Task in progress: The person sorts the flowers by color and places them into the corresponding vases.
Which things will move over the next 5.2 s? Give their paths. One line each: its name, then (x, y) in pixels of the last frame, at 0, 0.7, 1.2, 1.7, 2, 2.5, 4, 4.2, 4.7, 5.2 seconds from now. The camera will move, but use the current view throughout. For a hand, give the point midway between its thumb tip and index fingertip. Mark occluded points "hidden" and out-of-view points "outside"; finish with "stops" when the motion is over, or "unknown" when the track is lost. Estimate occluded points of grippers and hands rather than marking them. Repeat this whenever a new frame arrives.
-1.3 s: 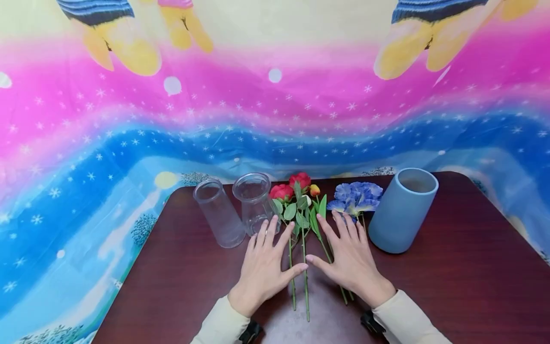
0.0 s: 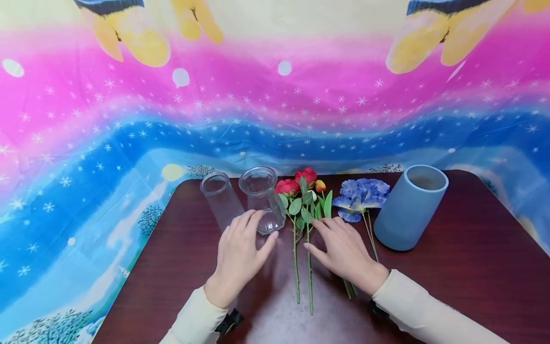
red rose with leafy stem: (294, 226) (294, 226) (294, 226) (294, 226) (294, 226) (294, 226) (296, 220) (296, 218) (295, 211) (300, 205)
left hand: (273, 224) (238, 207) (209, 185) (205, 177) (207, 178) stops
right hand: (311, 234) (304, 234) (295, 234) (296, 236) (295, 237) (295, 241) (304, 236) (307, 234) (307, 231) (303, 229)

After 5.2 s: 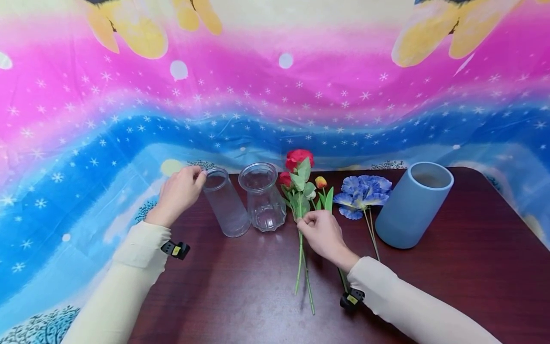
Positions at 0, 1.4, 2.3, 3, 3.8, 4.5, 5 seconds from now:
red rose with leafy stem: (301, 203) (346, 176) (345, 160) (318, 140) (285, 132) (259, 142) (241, 146)
right hand: (304, 227) (314, 192) (303, 172) (279, 161) (252, 160) (236, 171) (225, 173)

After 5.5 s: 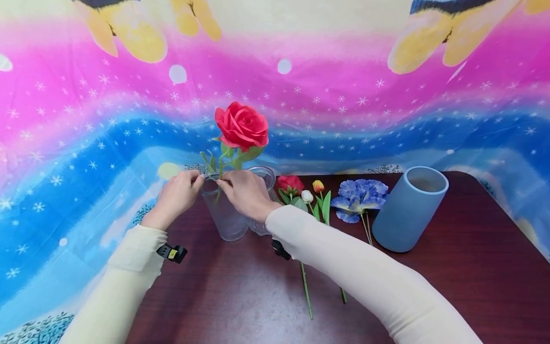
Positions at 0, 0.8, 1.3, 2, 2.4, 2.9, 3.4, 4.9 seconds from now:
red rose with leafy stem: (229, 157) (222, 178) (215, 189) stops
right hand: (222, 186) (222, 182) (230, 185) (246, 184) (260, 188) (276, 197) (288, 208) (305, 252)

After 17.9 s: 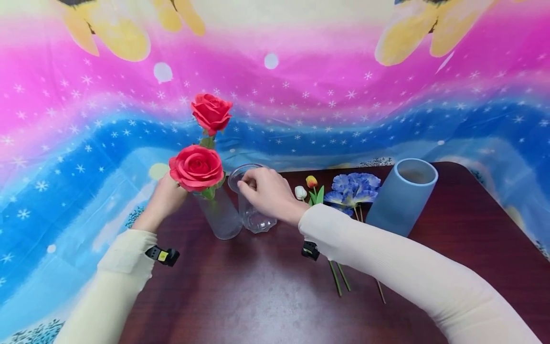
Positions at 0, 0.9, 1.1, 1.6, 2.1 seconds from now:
right hand: (241, 185) (273, 185) (278, 185) (287, 192) (291, 197)

